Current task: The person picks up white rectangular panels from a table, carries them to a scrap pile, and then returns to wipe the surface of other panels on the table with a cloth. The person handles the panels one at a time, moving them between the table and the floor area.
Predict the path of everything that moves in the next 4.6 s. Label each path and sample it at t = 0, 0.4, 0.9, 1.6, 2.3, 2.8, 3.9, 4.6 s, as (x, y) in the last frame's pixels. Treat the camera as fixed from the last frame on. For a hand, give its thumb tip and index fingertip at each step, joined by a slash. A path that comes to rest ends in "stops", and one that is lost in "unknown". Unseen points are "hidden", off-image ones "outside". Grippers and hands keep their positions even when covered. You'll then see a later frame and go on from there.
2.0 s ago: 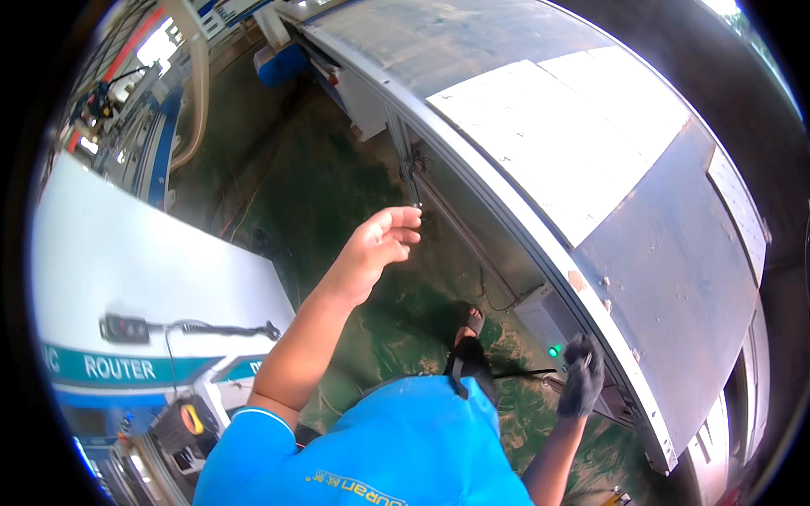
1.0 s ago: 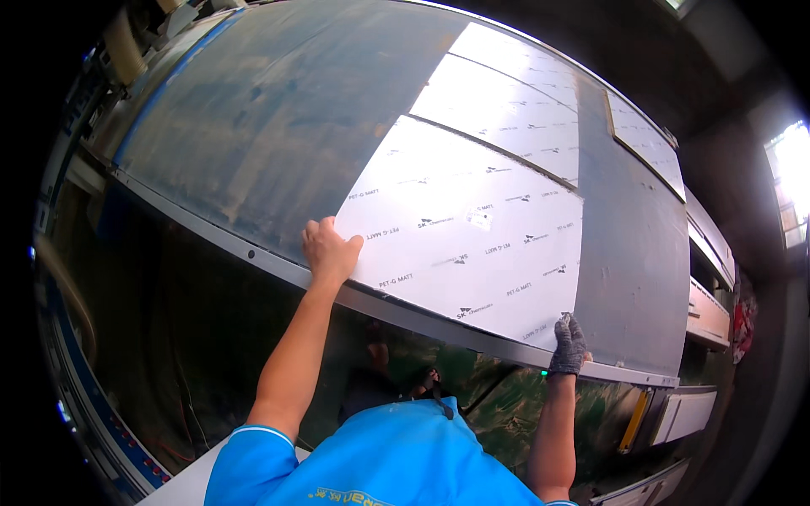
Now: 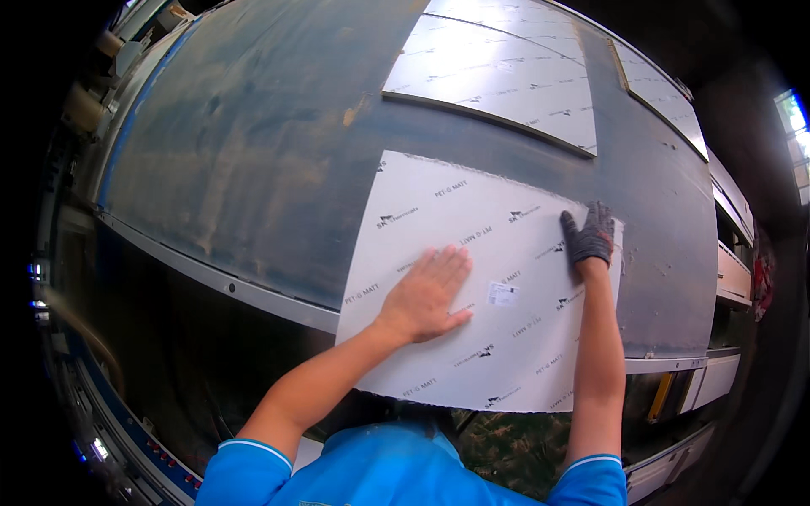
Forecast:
large white film-covered panel: (487, 285) (465, 255) (507, 293) (533, 331) (517, 355) (482, 332) (526, 342) (568, 323)
left hand: (468, 313)/(467, 261) (463, 307)/(467, 259) (465, 301)/(459, 248) (451, 284)/(446, 237) (421, 287)/(449, 251) (436, 294)/(464, 254) (412, 290)/(438, 256) (556, 335)/(568, 291)
right hand: (560, 217)/(595, 203) (285, 200)/(316, 174) (621, 241)/(631, 231) (575, 348)/(615, 320) (570, 387)/(584, 368) (270, 354)/(293, 306) (546, 383)/(584, 365) (574, 365)/(580, 317)

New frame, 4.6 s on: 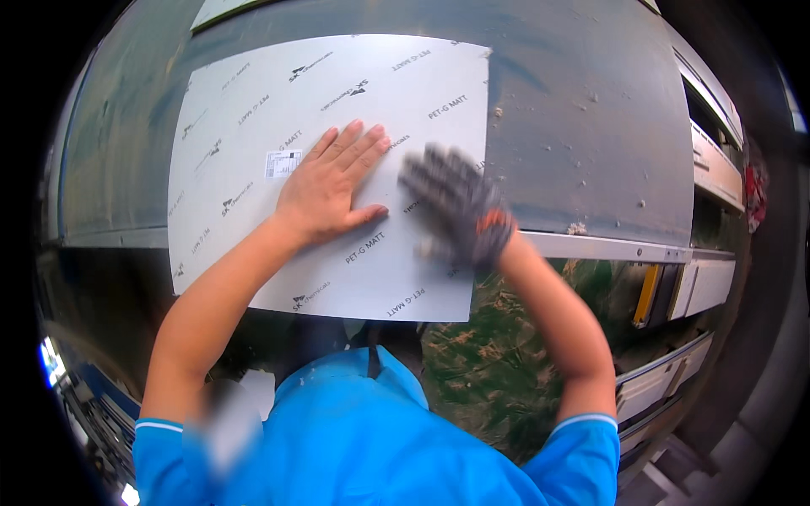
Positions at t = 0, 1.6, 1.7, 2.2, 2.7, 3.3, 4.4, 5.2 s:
large white film-covered panel: (323, 171) (313, 169) (318, 169) (269, 183) (212, 193) (195, 219) (297, 175) (288, 170)
left hand: (382, 203)/(384, 137) (400, 195)/(410, 145) (399, 192)/(408, 142) (263, 236)/(240, 189) (277, 230)/(248, 184) (225, 362)/(221, 354) (188, 278)/(199, 299) (189, 257)/(192, 255)
right hand: (417, 245)/(408, 171) (507, 55)/(519, 62) (511, 41)/(523, 59) (322, 66)/(364, 21) (223, 234)/(197, 211) (209, 360)/(199, 329) (504, 291)/(492, 294) (490, 98)/(501, 99)

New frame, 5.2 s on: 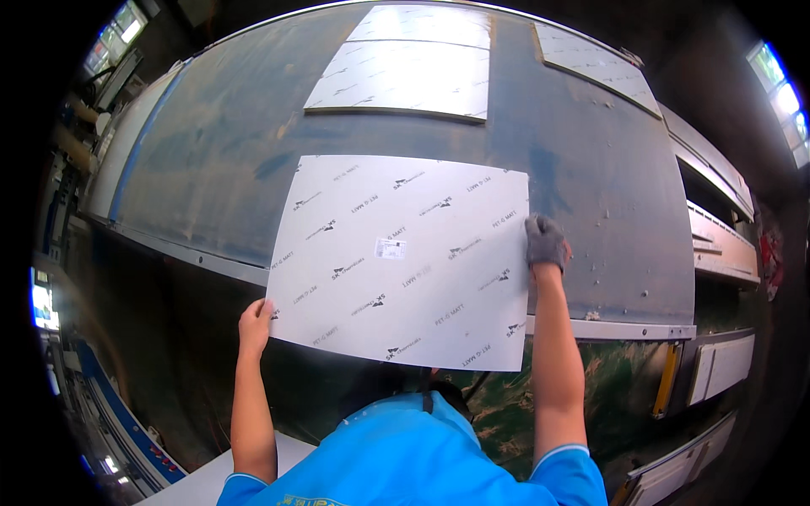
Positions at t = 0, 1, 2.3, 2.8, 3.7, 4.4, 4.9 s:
large white film-covered panel: (399, 257) (396, 256) (509, 332) (586, 476) outside (656, 494) (655, 489)
left hand: (270, 304)/(270, 304) (281, 301)/(295, 305) (352, 234)/(354, 223) (579, 364)/(565, 357) (691, 450)/(685, 444) (690, 463)/(689, 454) (680, 470)/(681, 462)
right hand: (529, 221)/(536, 221) (546, 193)/(552, 195) (579, 427)/(574, 421) outside outside outside (625, 499)/(613, 500)

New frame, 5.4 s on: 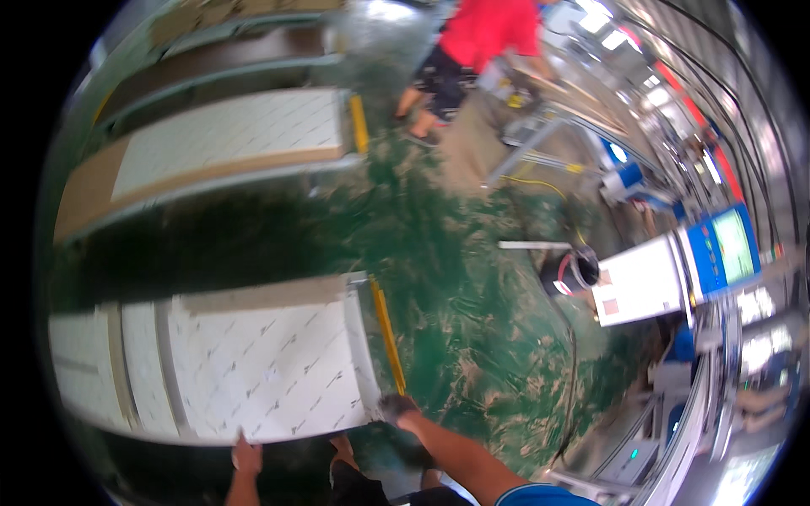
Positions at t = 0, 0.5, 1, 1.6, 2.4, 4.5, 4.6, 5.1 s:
left hand: (258, 445)/(240, 433) (491, 469)/(482, 471) (583, 465)/(579, 467) (614, 493)/(615, 495) outside outside stops
right hand: (378, 405)/(385, 402) (501, 477)/(508, 450) (597, 474)/(610, 458) outside outside outside outside outside

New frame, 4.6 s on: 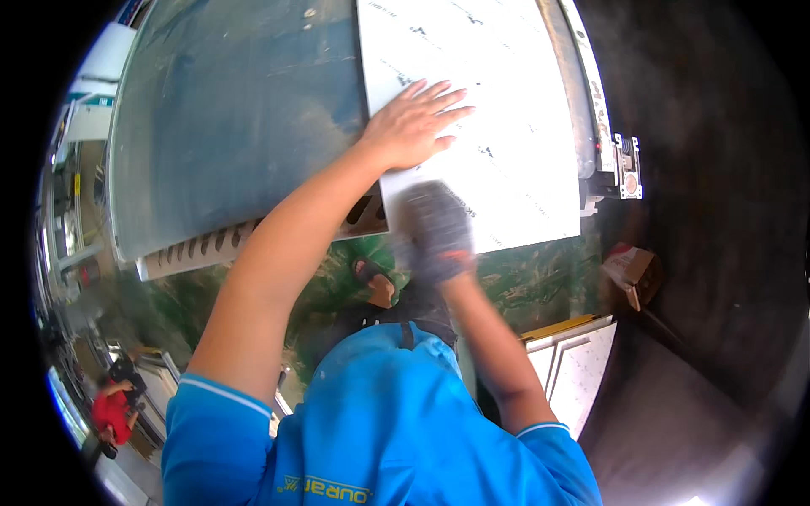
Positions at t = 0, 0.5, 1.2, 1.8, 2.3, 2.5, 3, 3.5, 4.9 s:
narrow white film-covered panel: (471, 108) (469, 107) (367, 127) (359, 137) (367, 130) (369, 133) (360, 102) (356, 127) (331, 86)
left hand: (453, 135)/(472, 103) (446, 142)/(469, 109) (357, 143)/(354, 105) (349, 165)/(345, 126) (357, 167)/(350, 130) (357, 163)/(349, 126) (349, 160)/(341, 127) (349, 152)/(340, 119) (343, 379)/(353, 375)
right hand: (404, 233)/(415, 197) (611, 200)/(635, 197) (406, 275)/(427, 242) (472, 33)/(489, 4) (338, 5)/outside (287, 8)/outside (206, 209)/(193, 164) (473, 49)/(494, 11) (289, 183)/(249, 184)

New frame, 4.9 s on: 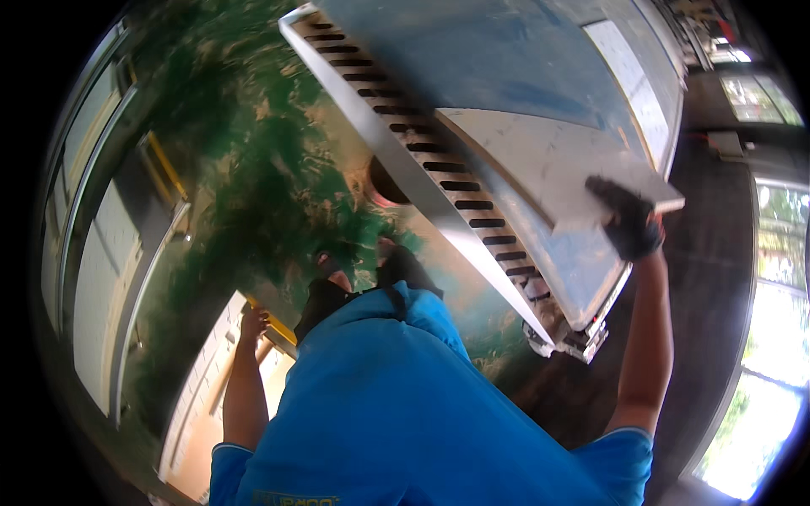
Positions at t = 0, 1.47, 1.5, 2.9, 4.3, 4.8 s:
narrow white film-covered panel: (557, 164) (601, 70) (597, 72) (624, 81) (584, 86) (567, 74)
left hand: (257, 302)/(264, 308) (543, 28)/(561, 15) (539, 26)/(557, 14) (520, 1)/outside outside outside
right hand: (604, 209)/(592, 183) (506, 277)/(519, 278) (499, 284)/(512, 286) (539, 23)/outside (695, 159)/(698, 137) (682, 127)/(691, 108)

